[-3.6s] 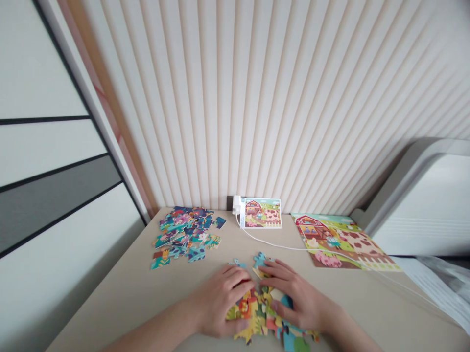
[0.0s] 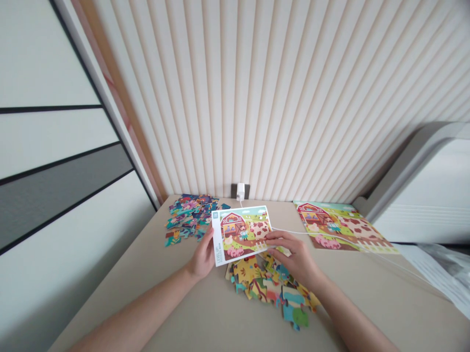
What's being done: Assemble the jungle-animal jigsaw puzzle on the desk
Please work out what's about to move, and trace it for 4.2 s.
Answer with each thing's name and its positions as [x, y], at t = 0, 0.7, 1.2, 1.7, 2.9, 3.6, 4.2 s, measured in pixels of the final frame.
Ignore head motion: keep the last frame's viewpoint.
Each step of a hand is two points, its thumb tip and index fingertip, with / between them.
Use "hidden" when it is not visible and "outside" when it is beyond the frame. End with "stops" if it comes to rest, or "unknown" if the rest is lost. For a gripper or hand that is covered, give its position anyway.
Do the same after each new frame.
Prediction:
folded puzzle picture card: [243, 234] [249, 235] [255, 223] [254, 225] [252, 241] [255, 219] [245, 239]
left hand: [214, 228]/[223, 213] [218, 227]/[220, 212] [221, 232]/[222, 214] [228, 237]/[221, 215] [230, 249]/[223, 222] [229, 241]/[232, 230] [219, 235]/[219, 222]
right hand: [270, 249]/[264, 244] [274, 240]/[274, 220] [280, 232]/[275, 230] [281, 232]/[283, 215] [295, 271]/[294, 278] [289, 240]/[285, 234] [290, 244]/[276, 242]

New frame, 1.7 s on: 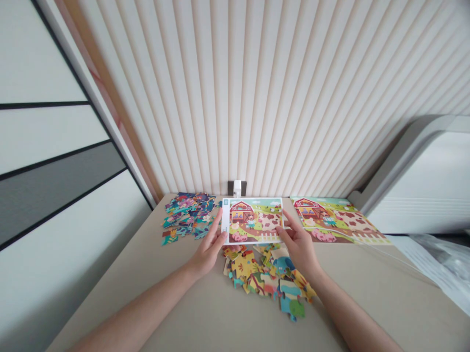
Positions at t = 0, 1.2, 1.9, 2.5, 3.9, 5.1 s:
folded puzzle picture card: [253, 221] [251, 237] [253, 215] [243, 236] [266, 195] [266, 193]
pile of jungle puzzle pieces: [269, 277] [269, 277] [269, 277] [269, 277] [269, 277] [272, 291]
left hand: [226, 234]/[219, 212] [229, 246]/[221, 219] [228, 238]/[230, 227] [218, 232]/[217, 219] [244, 259]/[249, 243] [251, 296]/[256, 254]
right hand: [280, 227]/[282, 211] [295, 265]/[294, 272] [288, 235]/[283, 229] [289, 238]/[275, 237] [279, 189]/[283, 188] [280, 285]/[271, 250]

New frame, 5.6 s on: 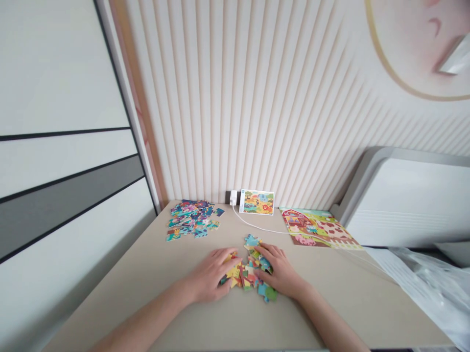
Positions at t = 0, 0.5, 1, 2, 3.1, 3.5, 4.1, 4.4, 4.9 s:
pile of jungle puzzle pieces: [250, 271] [242, 273] [241, 271] [246, 274] [257, 269] [264, 272] stops
left hand: [229, 280]/[243, 259] [225, 267]/[235, 251] [226, 281]/[234, 250] [222, 294]/[234, 253] [224, 289]/[240, 268] [221, 278]/[237, 256] [223, 269]/[228, 242] [221, 259]/[228, 238] [221, 249]/[225, 241]
right hand: [257, 271]/[254, 248] [255, 256]/[254, 241] [254, 270]/[250, 253] [275, 255]/[275, 247] [265, 279]/[257, 270] [252, 247]/[251, 240] [240, 273]/[235, 246] [235, 269]/[233, 239] [249, 249]/[248, 234]

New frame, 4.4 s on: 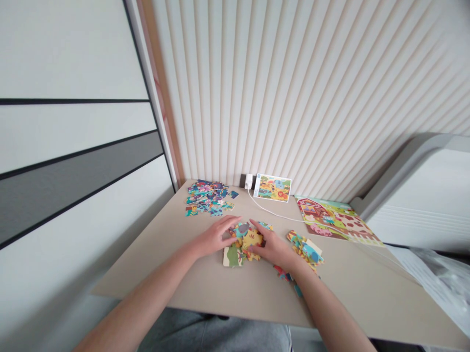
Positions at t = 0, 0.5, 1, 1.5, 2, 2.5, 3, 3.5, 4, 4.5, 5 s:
small bunch of orange puzzle pieces: hidden [241, 233] [237, 227] [234, 223] [231, 222] [231, 222] [234, 228] [226, 219] [229, 224] [240, 238] [238, 244]
green edge puzzle piece: [233, 256] [233, 256] [233, 256] [237, 260] [266, 239] stops
left hand: [237, 238]/[243, 220] [237, 229]/[240, 223] [232, 223]/[236, 215] [231, 221]/[234, 213] [226, 221]/[230, 208] [228, 223]/[231, 213] [234, 226]/[234, 217] [226, 218]/[227, 211] [228, 220]/[230, 211] [239, 236]/[243, 225] [242, 252]/[247, 241]
right hand: [249, 250]/[248, 221] [264, 232]/[263, 218] [269, 234]/[266, 220] [241, 271]/[236, 250] [267, 235]/[264, 229] [235, 264]/[235, 241] [274, 221]/[272, 219] [240, 255]/[239, 235] [247, 245]/[241, 229] [274, 229]/[275, 224] [274, 237]/[274, 227]

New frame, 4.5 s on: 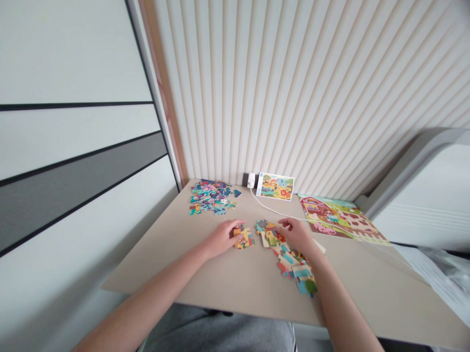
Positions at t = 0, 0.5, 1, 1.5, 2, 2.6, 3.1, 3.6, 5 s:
small bunch of orange puzzle pieces: [243, 237] [241, 242] [214, 240] [212, 238] [212, 238] [212, 238] [212, 238] [212, 238] hidden
green edge puzzle piece: [267, 240] [267, 240] [267, 233] [240, 253] [236, 255] [221, 236] [228, 249] [231, 272] [233, 279]
lion face puzzle piece: hidden hidden hidden hidden hidden [247, 256] [237, 268] [243, 280] [247, 278]
yellow puzzle piece: hidden hidden hidden [250, 245] [250, 245] [250, 245] [250, 245] [250, 247] [218, 230]
left hand: [242, 235]/[246, 224] [245, 250]/[250, 239] [222, 247]/[227, 228] [241, 257]/[247, 237] [239, 260]/[243, 247] [221, 241]/[222, 231] [230, 259]/[232, 242] [236, 267]/[237, 257] [217, 234]/[215, 232]
right hand: [276, 227]/[278, 223] [277, 236]/[277, 226] [277, 230]/[281, 227] [263, 258]/[260, 240] [268, 253]/[266, 239] [270, 250]/[265, 243] [254, 257]/[252, 247] [251, 257]/[255, 238] [273, 228]/[275, 224]

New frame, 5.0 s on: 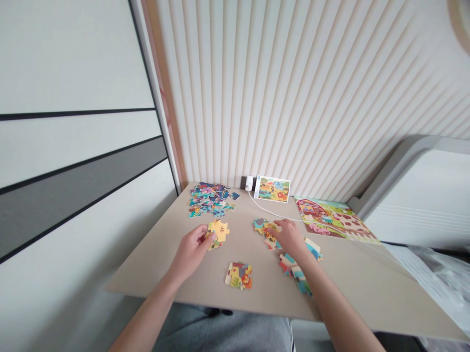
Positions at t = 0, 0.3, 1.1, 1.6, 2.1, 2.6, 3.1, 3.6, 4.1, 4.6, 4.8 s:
yellow puzzle piece: [218, 232] [216, 232] [211, 238] [211, 238] [211, 238] [211, 238] [211, 238] [211, 238] hidden hidden hidden
yellow puzzle piece with red arc: [272, 230] [273, 230] [248, 241] [198, 237] [200, 238] [200, 238] [200, 238] [200, 238] hidden hidden hidden
orange and yellow puzzle piece: hidden hidden hidden [271, 230] [252, 245] [241, 266] [246, 258] stops
blue and yellow puzzle piece: hidden hidden hidden hidden hidden [262, 226] [262, 226] [244, 249] [207, 232] stops
light blue puzzle piece: hidden hidden hidden hidden hidden hidden hidden [262, 226] [262, 226] [263, 227] [254, 234]
left hand: [217, 235]/[215, 234] [210, 230]/[211, 242] [241, 244]/[242, 228] [201, 232]/[198, 225] [245, 251]/[246, 235] [231, 282]/[232, 247] [238, 273]/[243, 250] [240, 257]/[244, 238] [210, 243]/[215, 226] [241, 268]/[245, 242] [242, 267]/[244, 240]
right hand: [270, 229]/[272, 226] [270, 232]/[274, 225] [259, 241]/[258, 239] [271, 233]/[274, 228] [257, 242]/[253, 240] [249, 255]/[245, 249] [261, 232]/[262, 220] [250, 260]/[246, 233] [264, 233]/[264, 218] [263, 237]/[267, 218] [253, 248]/[257, 225]

